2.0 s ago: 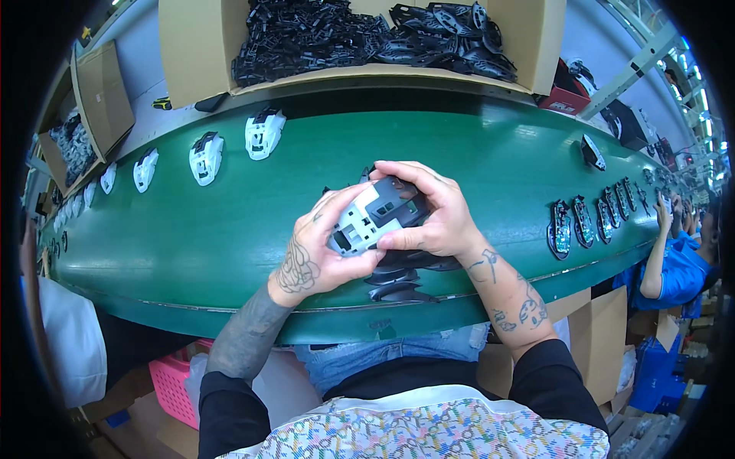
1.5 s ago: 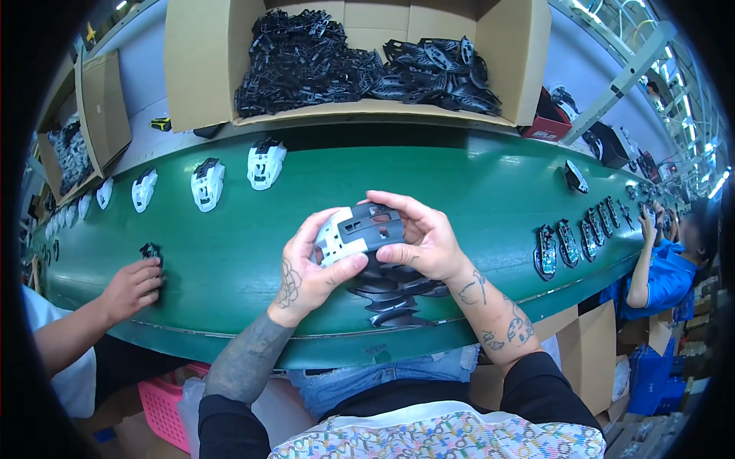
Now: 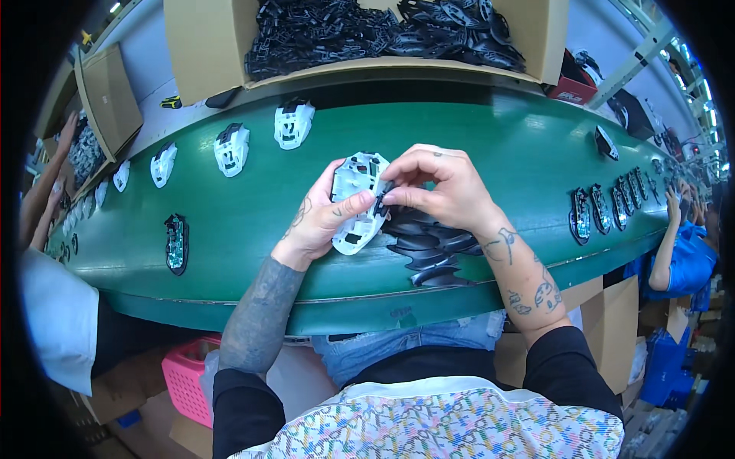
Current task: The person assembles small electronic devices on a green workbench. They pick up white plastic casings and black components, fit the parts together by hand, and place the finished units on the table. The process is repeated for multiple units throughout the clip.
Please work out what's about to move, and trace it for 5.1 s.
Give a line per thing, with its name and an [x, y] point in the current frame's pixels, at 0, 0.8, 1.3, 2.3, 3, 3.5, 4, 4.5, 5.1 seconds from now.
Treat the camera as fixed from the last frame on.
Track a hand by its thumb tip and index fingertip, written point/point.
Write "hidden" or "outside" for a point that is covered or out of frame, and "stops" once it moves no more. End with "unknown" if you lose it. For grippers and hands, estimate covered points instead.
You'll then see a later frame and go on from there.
white and black mouse casing: [358, 203] [324, 168] [309, 169] [330, 189] [315, 182] [311, 177] [498, 122] [507, 130] [507, 130]
white and black mouse casing: [294, 123] [294, 123] [294, 123] [294, 123] [294, 123] [294, 123] [300, 121] [325, 132] [346, 181]
small black side-button insert: [382, 195] [331, 165] [324, 161] [352, 178] hidden hidden hidden hidden hidden
slotted black side panel: hidden [496, 54] [490, 51] [373, 189] [347, 205] [343, 192] hidden hidden hidden
left hand: [369, 193]/[365, 161] [331, 180]/[319, 138] [318, 167]/[315, 138] [349, 186]/[341, 152] [337, 202]/[323, 161] [299, 175]/[320, 159] [316, 128]/[283, 106] [332, 141]/[316, 117] [370, 215]/[360, 156]
right hand: [392, 202]/[383, 178] [506, 63]/[495, 52] [484, 63]/[484, 44] [374, 201]/[368, 174] [364, 209]/[362, 170] [364, 228]/[356, 157] [515, 134]/[514, 140] [423, 172]/[433, 144] [429, 179]/[432, 161]

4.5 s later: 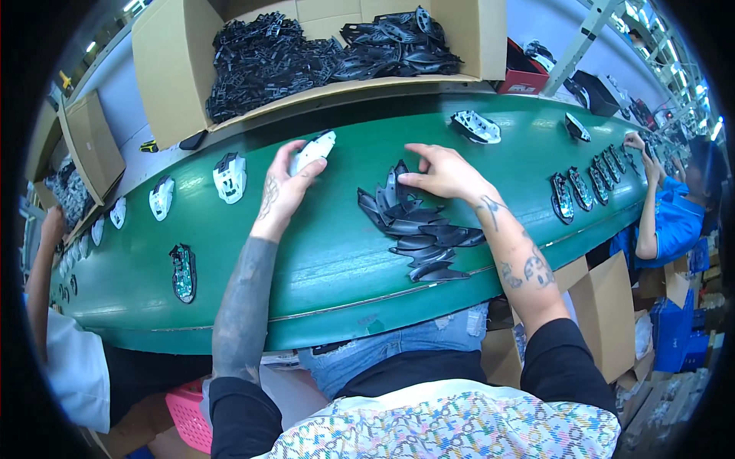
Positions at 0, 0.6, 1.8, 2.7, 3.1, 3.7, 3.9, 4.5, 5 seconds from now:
white and black mouse casing: [312, 154] [341, 196] [348, 198] [358, 216] [352, 212] [343, 214] [323, 207] [288, 200] [278, 199]
curved black side panel: [399, 178] [392, 183] [364, 210] [366, 235] [360, 234] [348, 232] [315, 214] hidden hidden
left hand: [320, 162]/[302, 141] [366, 224]/[350, 173] [362, 236]/[328, 172] [360, 260]/[336, 189] [354, 254]/[333, 186] [357, 249]/[326, 184] [338, 227]/[314, 183] [288, 187]/[289, 179] [269, 186]/[273, 173]
right hand: [407, 180]/[412, 153] [414, 184]/[416, 169] [380, 208]/[377, 186] [385, 230]/[363, 166] [378, 231]/[362, 171] [364, 229]/[352, 176] [330, 190]/[327, 165] [270, 97]/[297, 100] [293, 93]/[293, 86]

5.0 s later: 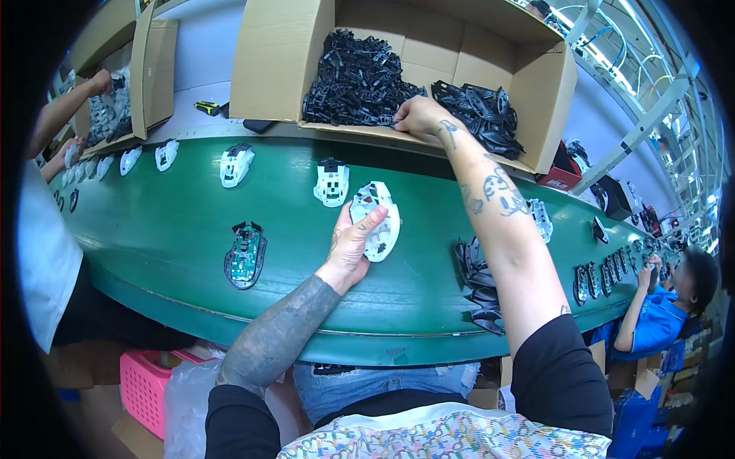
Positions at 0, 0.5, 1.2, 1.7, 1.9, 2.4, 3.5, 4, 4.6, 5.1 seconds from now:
white and black mouse casing: [376, 220] [398, 256] [393, 246] [390, 243] [390, 233] [379, 232] [360, 207] [350, 207] [348, 200] [360, 223]
small black side-button insert: [397, 118] [422, 254] [409, 241] [387, 241] [385, 229] [377, 229] [359, 203] [347, 202] [348, 192] [363, 212]
slotted black side panel: hidden hidden hidden hidden [491, 134] [491, 158] [379, 295] [333, 281] [406, 222] [383, 220]
left hand: [380, 208]/[376, 195] [404, 233]/[414, 227] [412, 264]/[385, 208] [392, 257]/[381, 213] [389, 244]/[385, 209] [380, 242]/[376, 209] [357, 203]/[352, 193] [351, 215]/[344, 186] [343, 196]/[344, 184] [366, 224]/[356, 192]
right hand: [399, 129]/[398, 121] [431, 259]/[429, 248] [414, 248]/[416, 237] [456, 188]/[457, 177] [496, 139]/[492, 128] [497, 157]/[492, 148] [378, 310]/[396, 272] [333, 298]/[345, 265] [406, 238]/[405, 217] [388, 241]/[387, 219]

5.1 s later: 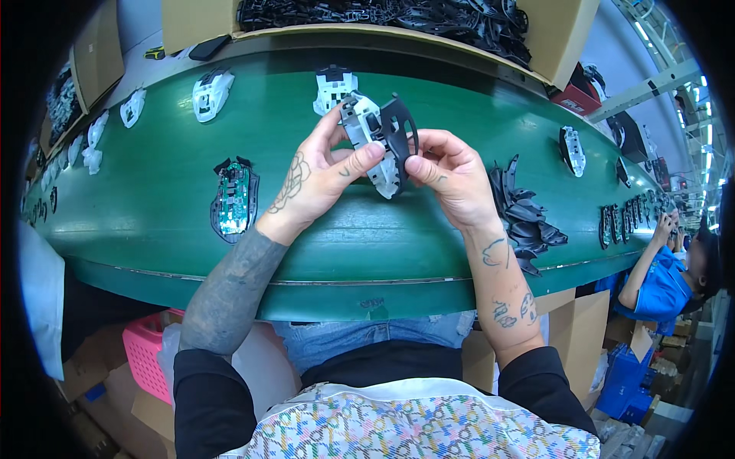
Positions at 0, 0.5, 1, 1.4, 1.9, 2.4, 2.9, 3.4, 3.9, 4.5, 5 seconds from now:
white and black mouse casing: [370, 143] [364, 144] [347, 142] [341, 137] [467, 94] stops
white and black mouse casing: [335, 90] [335, 90] [335, 90] [335, 90] [335, 90] [335, 90] [351, 96] [307, 73] [332, 95] [353, 152] [357, 150]
pile of curved black side panels: [524, 218] [524, 218] [524, 218] [524, 218] [524, 218] [527, 218] [440, 207] [328, 183] [303, 211] stops
slotted black side panel: [400, 138] [380, 141] [361, 162] [345, 145] [411, 120] [464, 105] stops
curved black side panel: hidden hidden hidden hidden hidden hidden hidden [387, 234] [381, 239] [386, 167] [383, 171]
left hand: [379, 144]/[360, 104] [374, 148]/[357, 108] [359, 159]/[344, 119] [302, 109]/[329, 112] [347, 139]/[343, 126] [300, 109]/[281, 98] [350, 110]/[330, 80] [312, 89]/[283, 58] [308, 83]/[338, 74] [382, 220]/[384, 137] [364, 198]/[350, 110]
right hand: [408, 165]/[404, 136] [396, 162]/[401, 133] [381, 167]/[378, 140] [365, 168]/[378, 122] [461, 113]/[456, 114] [543, 211]/[552, 182] [409, 192]/[410, 161] [321, 128]/[327, 119] [379, 260]/[381, 235] [418, 146]/[405, 124] [403, 163]/[412, 113]

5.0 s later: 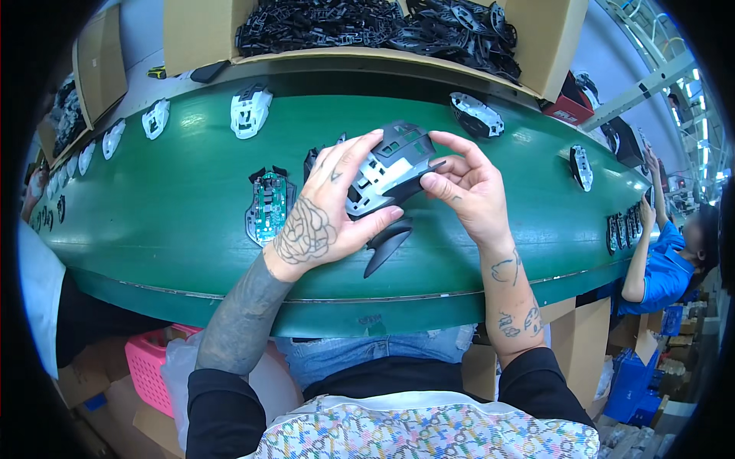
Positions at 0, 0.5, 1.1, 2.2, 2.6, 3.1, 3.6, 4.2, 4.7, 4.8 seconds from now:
white and black mouse casing: [387, 169] [398, 192] [353, 148] [312, 140] [313, 156] [326, 166] [325, 169] [321, 173] [317, 156] [318, 146]
curved black side panel: [404, 190] [410, 219] [371, 170] hidden hidden hidden hidden hidden hidden hidden
small black side-button insert: hidden hidden hidden [378, 36] [348, 125] [341, 140] [341, 156] [344, 161] [332, 143] [317, 138]
left hand: [389, 215]/[378, 132] [395, 244]/[385, 154] [360, 173]/[344, 122] [312, 136]/[327, 121] [317, 147]/[329, 129] [307, 142]/[342, 140] [313, 141]/[335, 136] [322, 155]/[335, 141] [325, 161]/[313, 125] [329, 162]/[297, 125]
right hand: [426, 182]/[432, 135] [438, 216]/[422, 143] [369, 161]/[365, 109] [379, 36]/[388, 27] [355, 135]/[360, 125] [367, 153]/[361, 131] [363, 179]/[349, 157] [359, 178]/[349, 156] [345, 213]/[334, 151] [349, 199]/[335, 149]

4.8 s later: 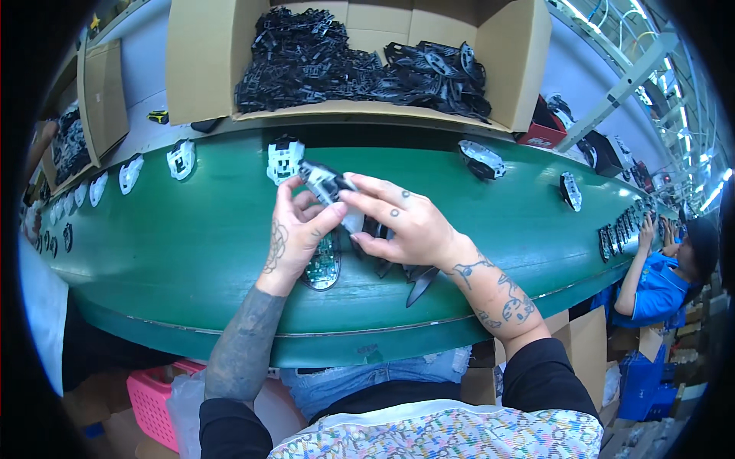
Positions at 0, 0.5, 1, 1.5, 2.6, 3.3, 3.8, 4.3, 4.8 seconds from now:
white and black mouse casing: [331, 193] [326, 191] [338, 205] [362, 229] [337, 220] [460, 166] [490, 196] stops
black mouse base with green circuit board: [323, 259] [323, 259] [323, 259] [323, 259] [323, 259] [342, 256] [329, 220] [409, 158] [407, 164]
pile of curved black side panels: [388, 250] [388, 250] [388, 250] [388, 250] [388, 250] [388, 250] [388, 250] [402, 262] [291, 311]
small black side-button insert: [330, 186] [324, 183] [339, 193] [375, 218] hidden hidden hidden hidden hidden
slotted black side panel: hidden [476, 111] [393, 215] [396, 235] [345, 231] hidden hidden hidden hidden
left hand: [340, 206]/[309, 175] [325, 197]/[315, 171] [336, 201]/[334, 180] [369, 228]/[352, 186] [348, 229]/[327, 197] [356, 244]/[323, 197] [332, 237]/[311, 187] [420, 166]/[396, 144] [311, 176]/[298, 137]
right hand: [359, 236]/[347, 195] [487, 115]/[485, 106] [419, 224]/[407, 193] [404, 233]/[399, 196] [370, 244]/[365, 214] [487, 163]/[462, 166] [460, 238]/[472, 220] [368, 274]/[368, 223] [291, 320]/[268, 273]

